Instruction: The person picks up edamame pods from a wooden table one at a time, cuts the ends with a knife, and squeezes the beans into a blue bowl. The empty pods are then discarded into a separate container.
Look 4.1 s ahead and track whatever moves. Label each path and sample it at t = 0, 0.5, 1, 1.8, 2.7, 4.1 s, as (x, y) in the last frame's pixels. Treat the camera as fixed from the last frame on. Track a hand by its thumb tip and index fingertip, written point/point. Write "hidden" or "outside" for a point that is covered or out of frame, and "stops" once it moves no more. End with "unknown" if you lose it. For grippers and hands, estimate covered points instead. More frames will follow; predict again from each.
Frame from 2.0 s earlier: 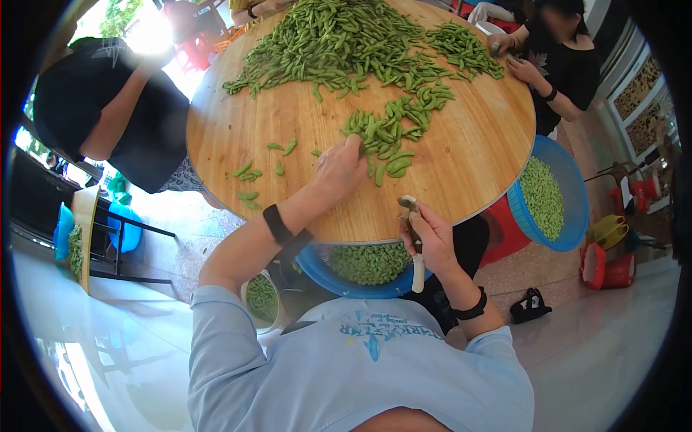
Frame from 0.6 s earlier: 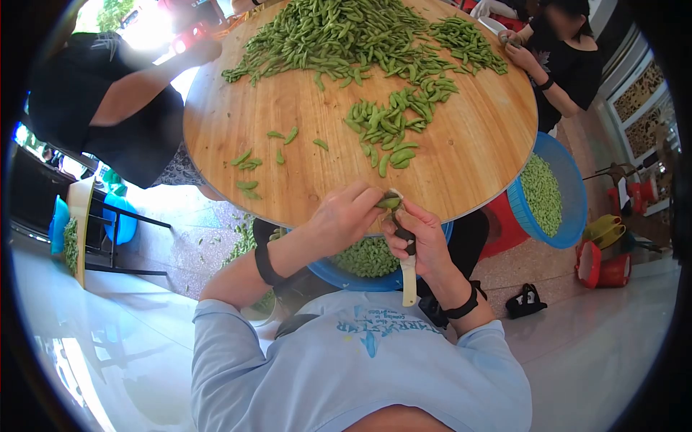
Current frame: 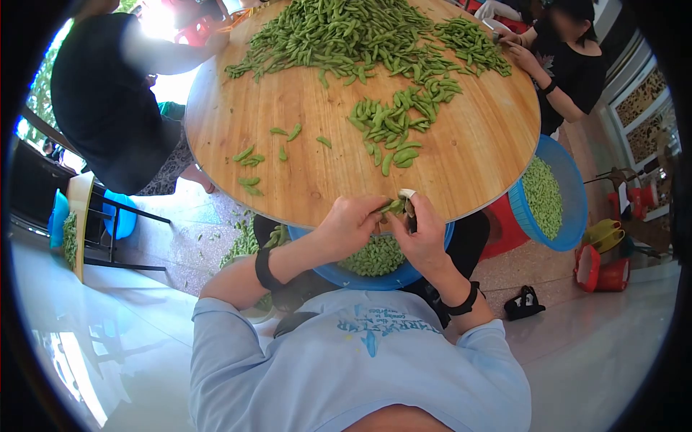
knife with black handle and pale blade: (412, 221) (408, 223) (406, 229) (411, 229) (408, 246) (424, 236)
green edamame pod: (393, 206) (387, 215) (385, 224) hidden hidden hidden
left hand: (381, 215)/(390, 209) (370, 221)/(381, 212) (374, 228)/(385, 230) (326, 157)/(332, 147) (386, 196)/(392, 193) (383, 155)/(374, 151)
right hand: (390, 216)/(404, 193) (390, 224)/(396, 206) (392, 229)/(394, 214) (392, 234)/(395, 221) (403, 207)/(392, 190) (419, 203)/(408, 191)

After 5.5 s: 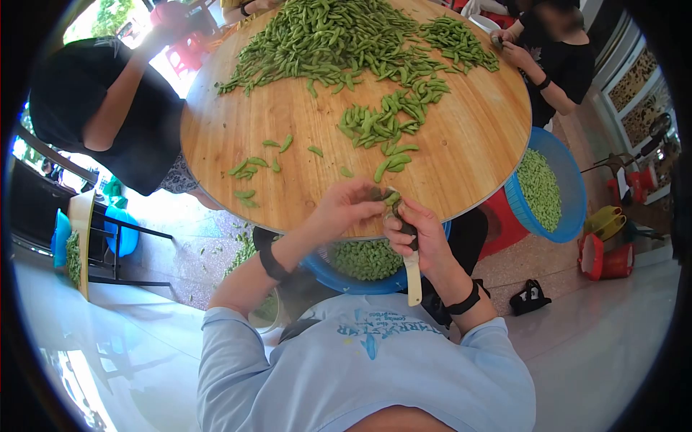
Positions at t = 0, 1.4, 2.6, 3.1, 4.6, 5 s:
knife with black handle and pale blade: (411, 254) (402, 228) (393, 241) (406, 239) (410, 257) (416, 258)
green edamame pod: (391, 199) (381, 224) (361, 227) hidden (299, 197) (299, 197)
left hand: (381, 207)/(385, 197) (369, 233)/(372, 229) (358, 232)/(356, 214) (342, 226)/(346, 210) (383, 202)/(385, 201) (384, 205)/(387, 203)
right hand: (406, 205)/(393, 202) (392, 230)/(392, 214) (380, 238)/(380, 223) (388, 240)/(388, 231) (406, 215)/(389, 206) (411, 213)/(394, 207)

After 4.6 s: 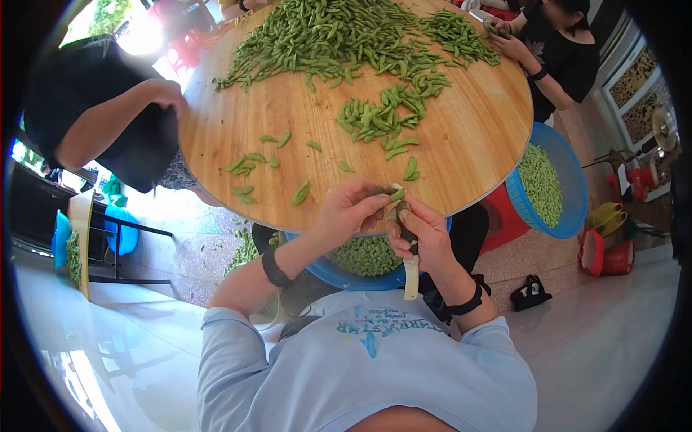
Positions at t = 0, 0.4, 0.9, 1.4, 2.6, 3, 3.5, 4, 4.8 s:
knife with black handle and pale blade: (411, 254) (417, 255) (410, 255) (411, 216) (420, 236) (416, 238) (437, 241) (437, 235) (416, 245)
green edamame pod: (395, 197) (399, 200) (392, 196) (395, 203) hidden hidden hidden (315, 192) (315, 192)
green edamame pod: (410, 168) (410, 168) (410, 168) (410, 168) (410, 168) (410, 168) (410, 168) (416, 166) (399, 186)
left hand: (383, 197)/(385, 197) (384, 201)/(387, 198) (379, 206)/(384, 204) (379, 219)/(382, 210) (346, 211)/(349, 203) (346, 170)/(341, 164) (325, 169)/(320, 166) (411, 167)/(405, 156) (393, 201)/(391, 200)
right hand: (407, 210)/(388, 202) (411, 209)/(394, 203) (407, 208)/(394, 203) (390, 212)/(401, 186) (397, 230)/(402, 221) (391, 238)/(390, 226) (434, 204)/(422, 193) (445, 192)/(433, 181) (411, 205)/(394, 190)

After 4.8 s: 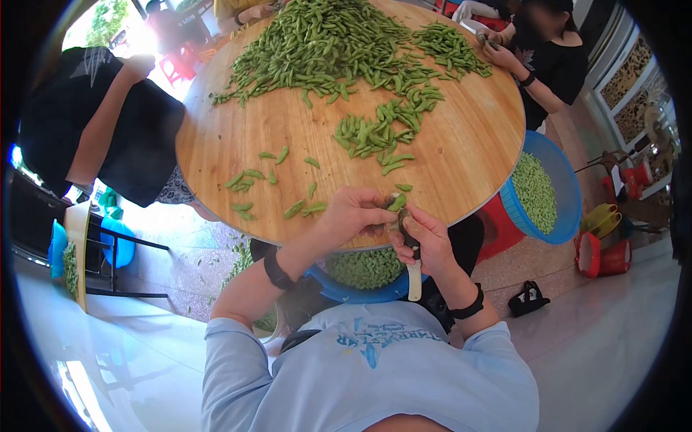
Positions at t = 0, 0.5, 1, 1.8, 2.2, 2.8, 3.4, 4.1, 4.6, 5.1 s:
green edamame pod: (397, 202) (400, 213) (395, 217) (312, 201) (281, 195) stops
green edamame pod: (403, 187) (403, 187) (403, 187) (403, 187) (407, 187) (402, 209) (394, 222) (330, 200) (293, 188) (293, 188)
left hand: (391, 216)/(389, 215) (390, 220)/(392, 219) (384, 225)/(387, 225) (292, 186)/(298, 174) (399, 188)/(401, 180) (395, 211)/(397, 207) (384, 217)/(388, 215) (316, 192)/(319, 183) (392, 174)/(389, 166) (389, 212)/(393, 209)
right hand: (409, 219)/(392, 206) (415, 221)/(400, 221) (407, 227)/(392, 226) (398, 242)/(390, 236) (422, 226)/(411, 216) (411, 224)/(399, 207) (402, 235)/(390, 219) (386, 264)/(383, 242) (412, 231)/(401, 215) (413, 217)/(398, 201)

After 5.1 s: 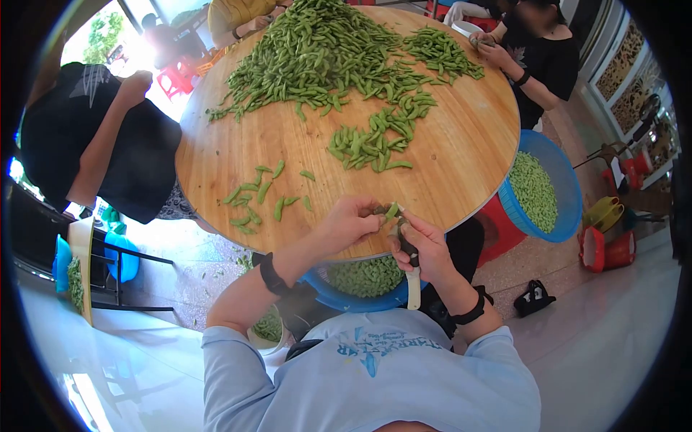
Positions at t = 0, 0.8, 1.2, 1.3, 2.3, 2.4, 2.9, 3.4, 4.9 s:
knife with black handle and pale blade: (413, 266) (416, 272) (413, 273) (408, 274) (396, 282) (392, 282) (388, 280) (397, 275) (390, 279)
green edamame pod: (391, 211) (394, 230) (392, 223) (389, 223) (373, 234) (370, 234) (369, 232) (375, 225) (375, 233)
left hand: (384, 221)/(387, 219) (380, 226)/(387, 224) (380, 232)/(382, 226) (376, 227)/(375, 213) (362, 250)/(365, 232) (358, 253)/(361, 235) (355, 246)/(359, 233) (366, 233)/(367, 234) (367, 238)/(366, 241)
right hand: (407, 226)/(391, 211) (410, 232)/(390, 225) (404, 230)/(390, 226) (401, 229)/(388, 226) (383, 237)/(374, 241) (379, 237)/(370, 243) (376, 238)/(369, 243) (388, 230)/(376, 232) (381, 241)/(367, 242)

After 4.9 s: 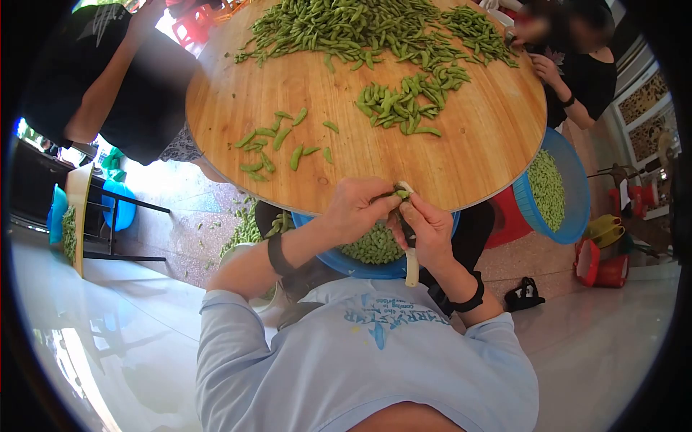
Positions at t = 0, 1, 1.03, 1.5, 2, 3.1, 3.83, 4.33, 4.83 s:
knife with black handle and pale blade: (411, 246) (409, 218) (410, 218) (412, 222) (412, 233) (408, 186) (449, 210) (444, 213) (444, 217)
green edamame pod: (402, 194) (400, 212) (400, 213) (397, 209) (384, 206) hidden hidden hidden hidden
bunch of empty edamame pods: (266, 141) (266, 141) (266, 141) (266, 141) (266, 141) (266, 141) (266, 141) (266, 141) (251, 147)
left hand: (394, 199)/(392, 202) (389, 216)/(390, 214) (389, 220)/(391, 217) (379, 224)/(388, 218) (365, 210)/(376, 203) (328, 232)/(331, 229) (346, 230)/(349, 223) (330, 174)/(332, 150) (294, 135)/(292, 115)
right hand: (408, 204)/(392, 203) (403, 215)/(403, 196) (403, 216)/(403, 197) (401, 222)/(401, 205) (384, 219)/(386, 206) (400, 191)/(400, 178) (433, 187)/(429, 178) stops

